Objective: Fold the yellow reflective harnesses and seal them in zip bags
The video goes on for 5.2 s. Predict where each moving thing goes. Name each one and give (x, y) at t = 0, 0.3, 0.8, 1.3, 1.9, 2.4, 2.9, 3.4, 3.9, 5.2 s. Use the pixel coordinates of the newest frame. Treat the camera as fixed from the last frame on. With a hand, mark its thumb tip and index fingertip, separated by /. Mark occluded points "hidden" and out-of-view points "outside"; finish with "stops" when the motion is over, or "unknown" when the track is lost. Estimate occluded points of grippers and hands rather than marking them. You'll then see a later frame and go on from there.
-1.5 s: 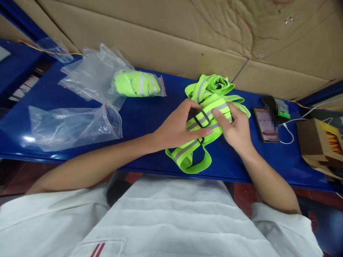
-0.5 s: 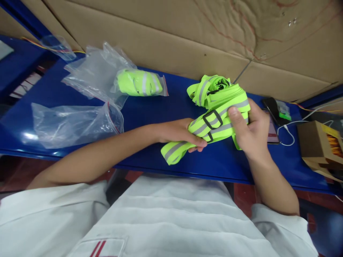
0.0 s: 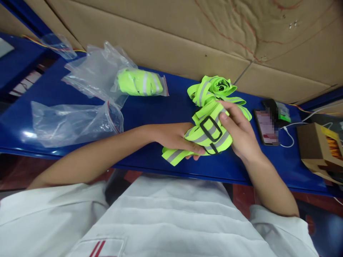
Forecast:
yellow reflective harness: (206, 133) (202, 128) (205, 133) (209, 136) (222, 120) (222, 121) (218, 122) (210, 131) (215, 130) (200, 130)
left hand: (209, 155)/(198, 158) (209, 151)/(201, 150) (207, 157)/(209, 157) (204, 162)/(200, 165) (207, 127)/(205, 114) (197, 120)/(197, 122) (205, 120)/(209, 104) (211, 157)/(213, 144) (206, 150)/(210, 144) (205, 152)/(206, 151)
right hand: (220, 114)/(212, 106) (201, 136)/(206, 106) (217, 134)/(205, 106) (213, 128)/(206, 122) (224, 116)/(233, 97) (229, 114)/(243, 93) (225, 109)/(233, 98) (212, 123)/(220, 107) (216, 121)/(224, 108) (192, 145)/(201, 110)

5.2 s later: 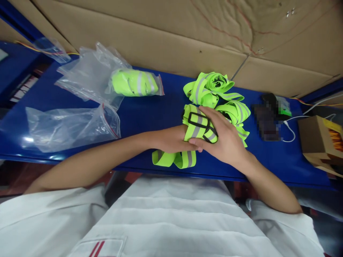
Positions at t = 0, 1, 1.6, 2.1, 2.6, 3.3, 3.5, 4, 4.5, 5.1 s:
yellow reflective harness: (197, 128) (203, 124) (206, 129) (200, 128) (204, 123) (207, 136) (207, 135) (208, 128) (203, 121) (211, 126)
left hand: (203, 151)/(204, 150) (196, 149)/(202, 146) (203, 152)/(208, 154) (205, 158)/(208, 157) (209, 149)/(209, 142) (206, 165)/(217, 127) (209, 163)/(216, 128) (213, 143)/(202, 142) (208, 127)/(206, 119) (210, 153)/(208, 91)
right hand: (190, 144)/(197, 107) (200, 129)/(207, 115) (216, 112)/(202, 114) (196, 146)/(196, 112) (194, 139)/(201, 109) (285, 102)/(278, 97) (289, 106)/(277, 86) (203, 124)/(206, 110) (202, 126)/(205, 107) (212, 117)/(211, 110)

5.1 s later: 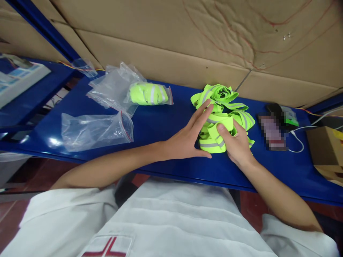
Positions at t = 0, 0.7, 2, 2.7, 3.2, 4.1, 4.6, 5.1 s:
yellow reflective harness: (215, 133) (220, 128) (207, 151) (208, 145) (206, 147) (202, 156) (198, 153) (198, 146)
clear zip bag: (98, 131) (98, 131) (172, 128) (171, 129) (170, 135) (173, 141) (171, 135) (171, 133)
left hand: (215, 158)/(213, 102) (121, 137)/(113, 106) (192, 153)/(210, 132) (197, 151)/(217, 142) (194, 155)/(206, 127) (198, 169)/(208, 127) (191, 169)/(197, 133) (192, 158)/(198, 129)
right hand: (217, 125)/(216, 118) (220, 121)/(218, 116) (203, 139)/(207, 136) (203, 139)/(209, 132) (202, 142)/(202, 132) (201, 144)/(197, 144) (197, 174)/(194, 133) (200, 161)/(197, 135)

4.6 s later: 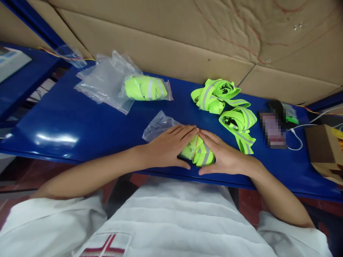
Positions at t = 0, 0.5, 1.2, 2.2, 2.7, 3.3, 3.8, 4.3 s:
yellow reflective harness: (198, 151) (198, 145) (198, 143) (188, 153) (193, 150) (198, 152) (199, 157) (199, 162)
clear zip bag: (170, 133) (171, 131) (172, 133) (189, 153) (194, 145) (200, 148) (200, 153) (200, 159)
left hand: (191, 168)/(198, 131) (192, 156)/(198, 127) (196, 153)/(203, 126) (182, 164)/(210, 127) (193, 122)/(199, 121) (194, 121)/(198, 122) (194, 128)/(197, 129) (196, 132)/(199, 133)
right hand: (198, 173)/(195, 132) (200, 160)/(197, 134) (197, 161)/(202, 138) (210, 162)/(218, 136) (218, 130)/(222, 133) (224, 128)/(226, 131) (216, 131)/(218, 133) (209, 137)/(210, 139)

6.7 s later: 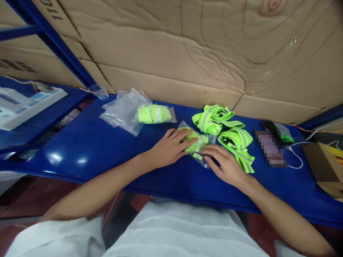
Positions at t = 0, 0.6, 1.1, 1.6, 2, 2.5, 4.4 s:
yellow reflective harness: (194, 143) (182, 126) (173, 121) stops
clear zip bag: (195, 144) (183, 128) (172, 122) stops
yellow reflective harness: (236, 143) (236, 143) (236, 143) (234, 140) (220, 146) (200, 152) (186, 130)
left hand: (185, 149)/(197, 139) (182, 140)/(187, 127) (194, 162)/(202, 159) (193, 167)/(198, 167) (198, 165)/(198, 134) (188, 154)/(199, 142) (173, 133)/(178, 127)
right hand: (206, 159)/(201, 154) (203, 165)/(198, 164) (214, 154)/(210, 148) (230, 138)/(234, 129) (235, 135)/(221, 135) (205, 161)/(210, 140) (228, 153)/(215, 150)

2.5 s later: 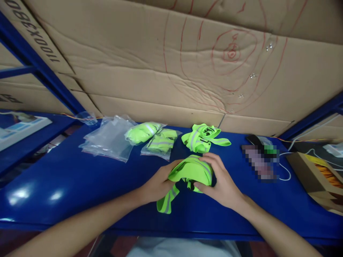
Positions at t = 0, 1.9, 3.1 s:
yellow reflective harness: (189, 175) (172, 154) (167, 168)
left hand: (178, 177)/(189, 163) (160, 158)/(165, 151) (185, 193)/(188, 196)
right hand: (196, 184)/(199, 160) (219, 172)/(206, 170) (195, 205)/(191, 172)

